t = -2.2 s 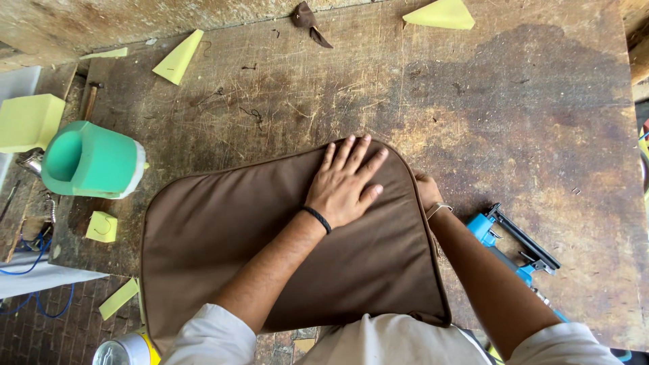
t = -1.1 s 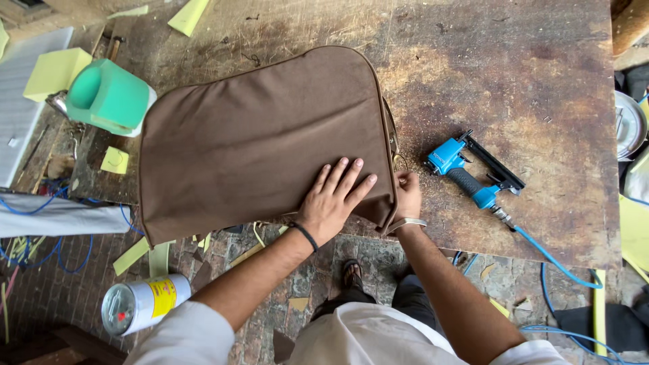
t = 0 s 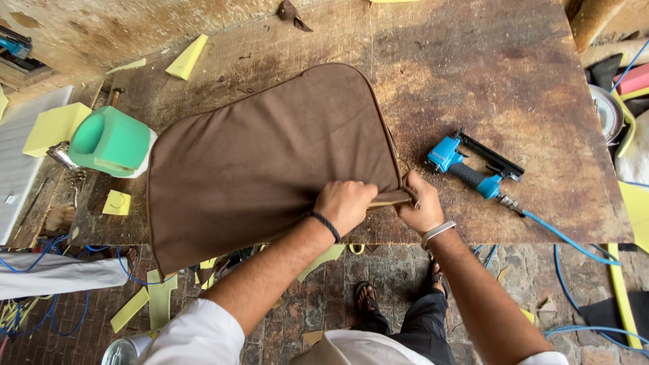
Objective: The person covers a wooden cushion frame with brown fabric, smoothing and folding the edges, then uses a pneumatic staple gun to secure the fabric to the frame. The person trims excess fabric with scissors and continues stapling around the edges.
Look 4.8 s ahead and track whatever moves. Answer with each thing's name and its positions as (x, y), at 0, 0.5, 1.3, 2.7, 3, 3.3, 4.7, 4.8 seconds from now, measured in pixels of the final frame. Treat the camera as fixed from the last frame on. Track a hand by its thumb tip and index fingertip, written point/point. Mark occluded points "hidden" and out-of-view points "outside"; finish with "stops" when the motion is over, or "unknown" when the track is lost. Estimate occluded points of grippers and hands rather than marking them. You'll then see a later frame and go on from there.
brown fabric-covered cushion frame: (274, 167) (278, 164) (280, 164) (280, 157) (276, 155) (278, 157) (289, 170) (295, 175)
blue pneumatic staple gun: (473, 167) (473, 167) (473, 167) (454, 170) (426, 244) (409, 229) (345, 141) (345, 141)
left hand: (364, 193)/(365, 197) (354, 185)/(362, 180) (354, 197)/(360, 198) (377, 197)/(407, 164) (374, 194)/(404, 159) (369, 197)/(404, 159) (209, 129)/(200, 122) (175, 137)/(183, 141)
right hand: (398, 197)/(405, 187) (403, 194)/(409, 198) (415, 192)/(414, 202) (451, 192)/(479, 169) (409, 261)/(420, 243) (393, 248)/(401, 237) (244, 128)/(254, 101) (235, 127)/(251, 103)

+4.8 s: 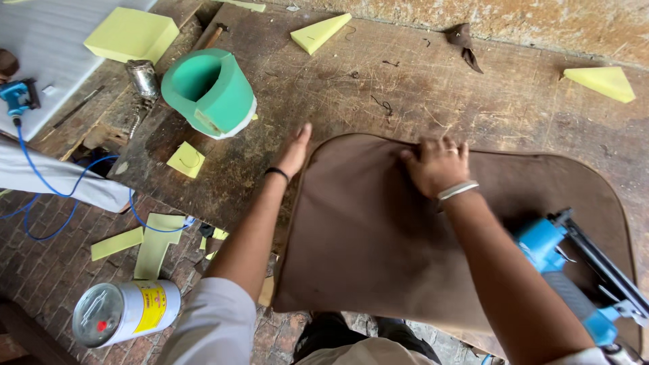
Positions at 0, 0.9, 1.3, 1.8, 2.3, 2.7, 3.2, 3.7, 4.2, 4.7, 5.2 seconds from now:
brown fabric-covered cushion frame: (446, 235) (445, 232) (454, 230) (441, 222) (403, 226) (412, 231) (419, 241) (432, 238) (429, 237) (416, 241) (432, 230)
left hand: (313, 122)/(307, 122) (344, 167)/(352, 182) (344, 173)/(350, 180) (327, 198)/(334, 198) (324, 296)/(299, 254) (312, 261)/(304, 253) (317, 278)/(306, 259) (322, 270)/(304, 267) (330, 270)/(308, 270) (326, 262)/(315, 266) (306, 175)/(321, 173)
right hand: (402, 149)/(427, 125) (347, 158)/(383, 124) (312, 188)/(330, 159) (296, 219)/(317, 198) (300, 202)/(311, 167) (286, 201)/(301, 163) (336, 297)/(319, 272) (348, 281)/(344, 274) (337, 279)/(335, 283) (278, 238)/(297, 196) (299, 258)/(300, 211)

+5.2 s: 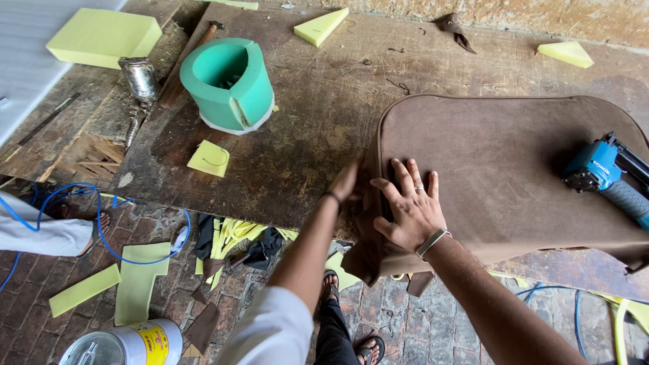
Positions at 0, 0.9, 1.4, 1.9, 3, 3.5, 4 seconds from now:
left hand: (357, 153)/(358, 158) (380, 119)/(382, 132) (373, 134)/(367, 124) (386, 185)/(374, 160) (378, 233)/(369, 216) (381, 247)/(363, 213) (375, 234)/(365, 236)
right hand: (380, 224)/(376, 178) (378, 224)/(387, 181) (382, 217)/(389, 177) (404, 216)/(393, 190) (404, 241)/(410, 215) (402, 235)/(400, 218) (407, 233)/(402, 225)

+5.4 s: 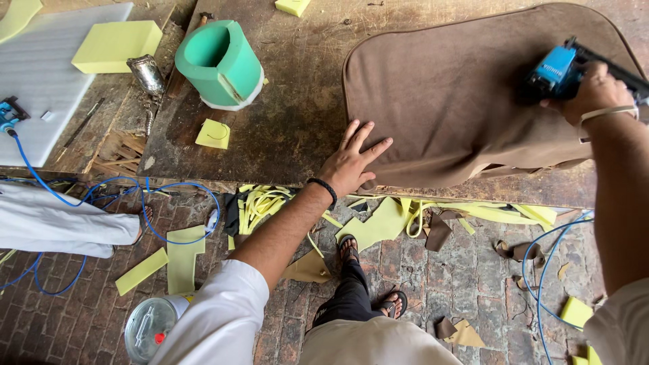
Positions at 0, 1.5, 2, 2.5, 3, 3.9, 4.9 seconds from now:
brown fabric-covered cushion frame: (482, 101) (495, 97) (469, 123) (480, 121) (458, 84) (459, 90) (475, 47)
blue pneumatic staple gun: (578, 76) (464, 106) (448, 83) (535, 91) outside outside outside
left hand: (372, 176)/(392, 141) (379, 146)/(379, 120) (377, 78)/(379, 71) (472, 77)/(476, 43) (546, 94)/(551, 54) (552, 75)/(548, 55) (573, 94)/(540, 30)
right hand: (537, 109)/(596, 68) (451, 134)/(462, 99) (424, 124)/(437, 90) (491, 130)/(505, 94) (628, 152)/outside (544, 150)/(537, 146) (556, 55)/(539, 70)

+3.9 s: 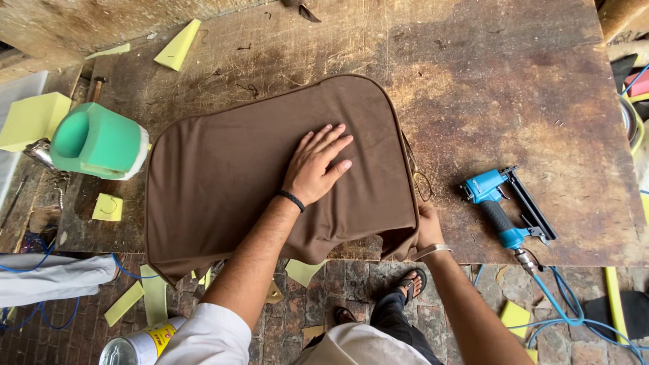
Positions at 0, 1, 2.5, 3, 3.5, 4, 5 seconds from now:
brown fabric-covered cushion frame: (282, 174) (216, 179) (147, 242) (113, 305) (126, 275) (150, 210) (133, 242)
left hand: (350, 162)/(350, 136) (259, 263)/(218, 195) (5, 239)/outside outside outside (16, 129)/outside (35, 198)/outside
right hand: (403, 209)/(401, 201) (351, 140)/(350, 150) (260, 300)/(258, 203) (26, 329)/outside (9, 248)/outside (27, 159)/outside (4, 159)/outside

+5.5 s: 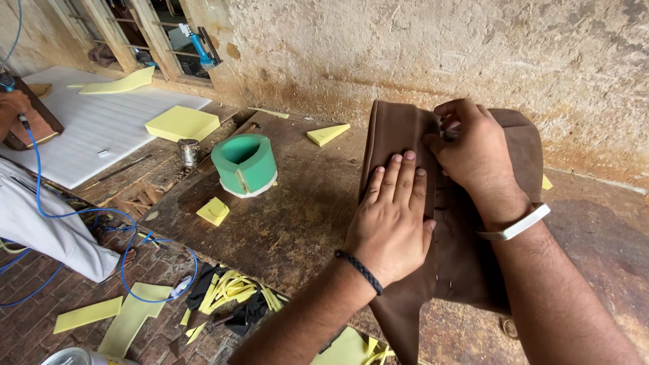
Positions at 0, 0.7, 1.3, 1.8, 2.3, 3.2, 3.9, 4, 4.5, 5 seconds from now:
brown fabric-covered cushion frame: (448, 211) (428, 192) (406, 183) (432, 208) (419, 222) (452, 247) (450, 263) (451, 262) (455, 276) (455, 291)
blue pneumatic staple gun: (611, 359) (611, 359) (591, 350) outside (429, 151) (582, 107) (561, 123) (557, 128) (551, 150) (559, 183)
left hand: (430, 222)/(414, 172) (413, 204)/(409, 156) (382, 194)/(381, 152) (410, 209)/(401, 164) (402, 225)/(388, 175) (410, 210)/(399, 175) (395, 216)/(398, 200) (392, 229)/(397, 213) (396, 244)/(402, 225) (398, 236)/(396, 220)
right hand: (430, 140)/(443, 114) (567, 312)/(577, 306) (542, 360)/(570, 344) (551, 188)/(565, 187) (458, 164)/(482, 167) (474, 166)/(515, 168) (491, 184)/(518, 180) (487, 189)/(508, 182) (481, 206)/(489, 195) (495, 221)/(490, 205)

